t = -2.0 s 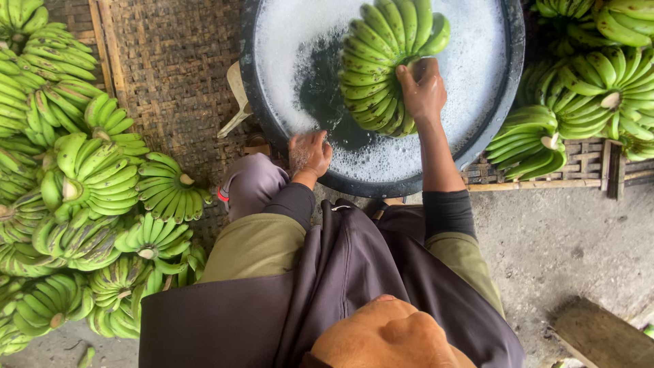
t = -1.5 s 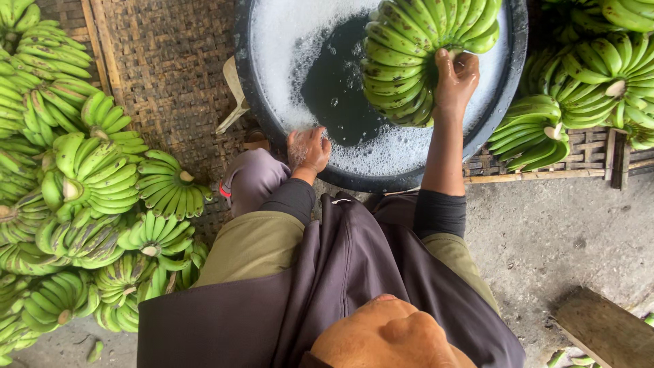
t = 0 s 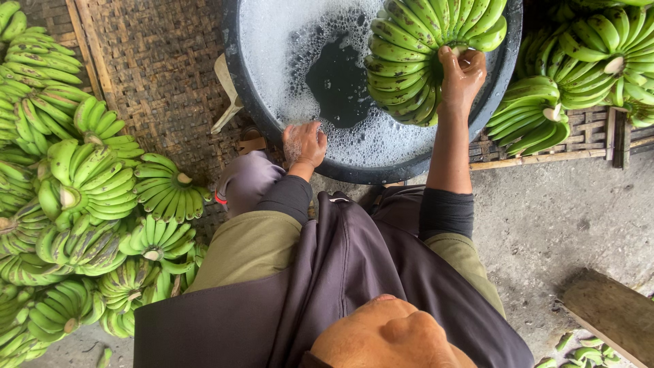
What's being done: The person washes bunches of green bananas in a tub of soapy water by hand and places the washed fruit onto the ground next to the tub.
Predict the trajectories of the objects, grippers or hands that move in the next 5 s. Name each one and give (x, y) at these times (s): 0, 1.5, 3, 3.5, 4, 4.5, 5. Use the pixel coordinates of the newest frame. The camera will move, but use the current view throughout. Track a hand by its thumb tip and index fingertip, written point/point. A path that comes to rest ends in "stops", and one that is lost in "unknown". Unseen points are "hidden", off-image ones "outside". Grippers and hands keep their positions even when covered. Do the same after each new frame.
large green banana bunch: (424, 53) outside hidden hidden hidden hidden hidden
left hand: (321, 132)/(322, 123) (325, 130)/(323, 123) (328, 129)/(327, 122) (331, 121)/(323, 119) (107, 70)/(78, 60) (128, 202)/(75, 194) (112, 220)/(80, 219)
right hand: (446, 51)/(456, 52) outside (460, 40)/(465, 22) (328, 167)/(334, 148) (324, 165)/(332, 149) (328, 160)/(336, 143) (328, 157)/(336, 139)

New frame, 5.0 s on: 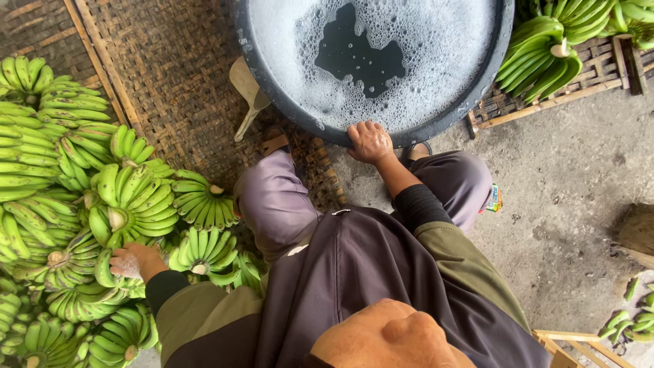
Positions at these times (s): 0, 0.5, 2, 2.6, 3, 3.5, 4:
green banana bunch with dark blemishes: (125, 266) (124, 258) (138, 271) (138, 283) (86, 236) (204, 70) (348, 43)
left hand: (156, 245)/(127, 247) (151, 248)/(115, 244) (160, 266)/(127, 271) (147, 281)/(123, 304) (83, 269)/(58, 283) (207, 90)/(176, 77) (351, 51)/(337, 29)

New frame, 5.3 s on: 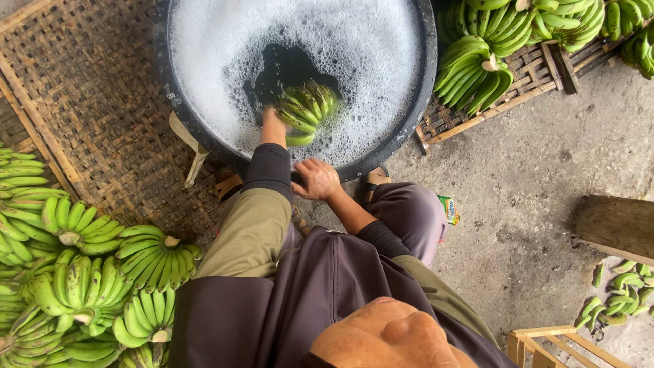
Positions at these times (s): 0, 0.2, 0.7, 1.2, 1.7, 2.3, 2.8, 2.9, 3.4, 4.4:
green banana bunch with dark blemishes: (306, 110) (315, 110) (315, 117) (326, 102) (309, 71) (304, 90) (296, 87) (296, 84) (293, 82) (302, 95)
left hand: (265, 90)/(280, 98) (273, 95)/(289, 103) (278, 110)/(293, 120) (294, 88)/(294, 94) (290, 95)/(288, 116) (303, 90)/(309, 92) (302, 88)/(304, 89) (289, 90)/(297, 95) (288, 81)/(297, 90) (264, 113)/(287, 108)
right hand: (292, 183)/(298, 166) (320, 138)/(333, 129) (313, 102)/(339, 86) (343, 69)/(358, 73) (345, 53)/(351, 64) (339, 80)/(333, 65) (312, 103)/(315, 96) (311, 103)/(313, 96) (303, 74)/(324, 58) (328, 76)/(330, 83)

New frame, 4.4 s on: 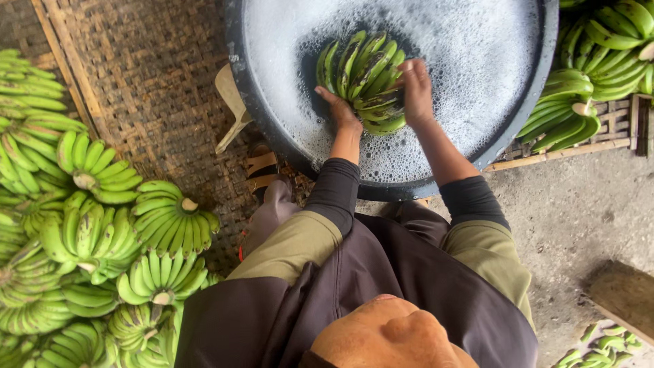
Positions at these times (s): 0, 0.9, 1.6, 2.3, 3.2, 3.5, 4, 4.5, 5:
green banana bunch with dark blemishes: (365, 80) (382, 81) (383, 80) (380, 80) (393, 92) (397, 96) (384, 92) (381, 91) (374, 93)
left hand: (317, 90)/(338, 86) (342, 63)/(348, 63) (350, 66)/(353, 65) (347, 71)/(359, 71) (358, 81)/(379, 84) (341, 82)/(378, 75) (331, 83)/(367, 72) (329, 82)/(366, 74) (320, 81)/(355, 70)
right hand: (406, 67)/(403, 75) (415, 57)/(412, 64) (405, 81)/(406, 81) (396, 57)/(389, 57) (393, 58)/(389, 64) (428, 40)/(419, 29) (430, 85)/(420, 80) (417, 82)/(414, 84) (423, 66)/(419, 80)

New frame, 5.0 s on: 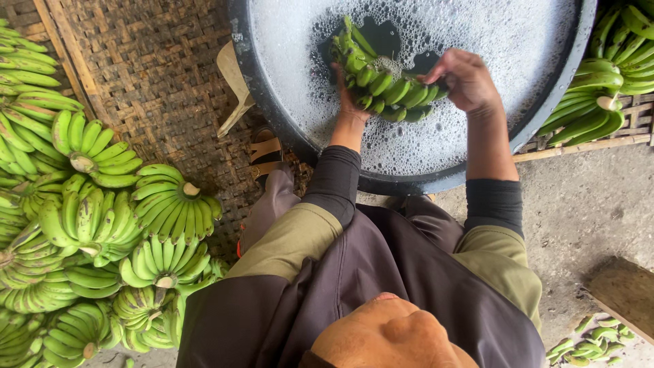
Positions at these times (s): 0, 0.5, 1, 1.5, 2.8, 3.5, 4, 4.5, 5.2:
green banana bunch with dark blemishes: (388, 80) (399, 80) (390, 77) (391, 75) (385, 67) (396, 45) (403, 51) (404, 56) (411, 59)
left hand: (331, 62)/(368, 51) (342, 66)/(377, 54) (334, 67)/(372, 51) (342, 66)/(373, 57) (358, 43)/(358, 67) (351, 35)/(366, 35) (367, 43)/(373, 42) (381, 41)/(376, 42) (376, 46)/(376, 43)
right hand: (447, 54)/(440, 70) (474, 71)/(466, 66) (463, 82)/(451, 81) (477, 65)/(455, 65) (403, 73)/(408, 74) (402, 39)/(430, 26) (430, 21)/(457, 4) (427, 32)/(426, 25) (434, 36)/(441, 32)

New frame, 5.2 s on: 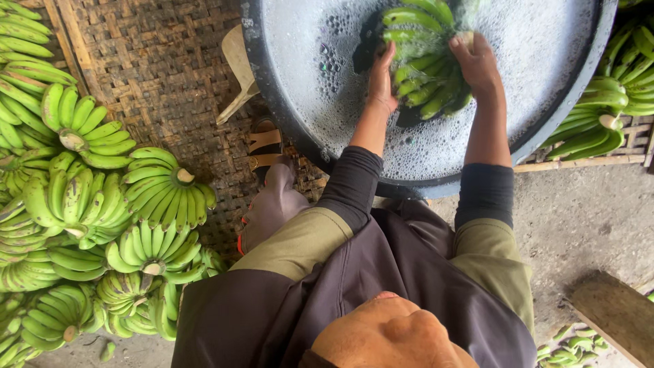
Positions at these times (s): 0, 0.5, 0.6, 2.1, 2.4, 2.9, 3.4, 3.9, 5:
green banana bunch with dark blemishes: (427, 59) (418, 61) (422, 66) (415, 70) (425, 55) (421, 39) (403, 45) (440, 49) (403, 29)
left hand: (394, 43)/(392, 39) (392, 36)/(387, 38) (379, 36)/(381, 47) (370, 70)/(380, 77) (368, 57)/(392, 55) (370, 51)/(377, 49) (367, 66)/(372, 72) (387, 63)/(398, 67) (418, 71)/(376, 68)
right hand: (454, 38)/(461, 35) (431, 69)/(442, 61) (439, 68)/(450, 59) (446, 59)/(447, 45) (464, 25)/(466, 10) (449, 19)/outside (427, 57)/(427, 48) (457, 36)/(464, 20) (432, 25)/(443, 14)

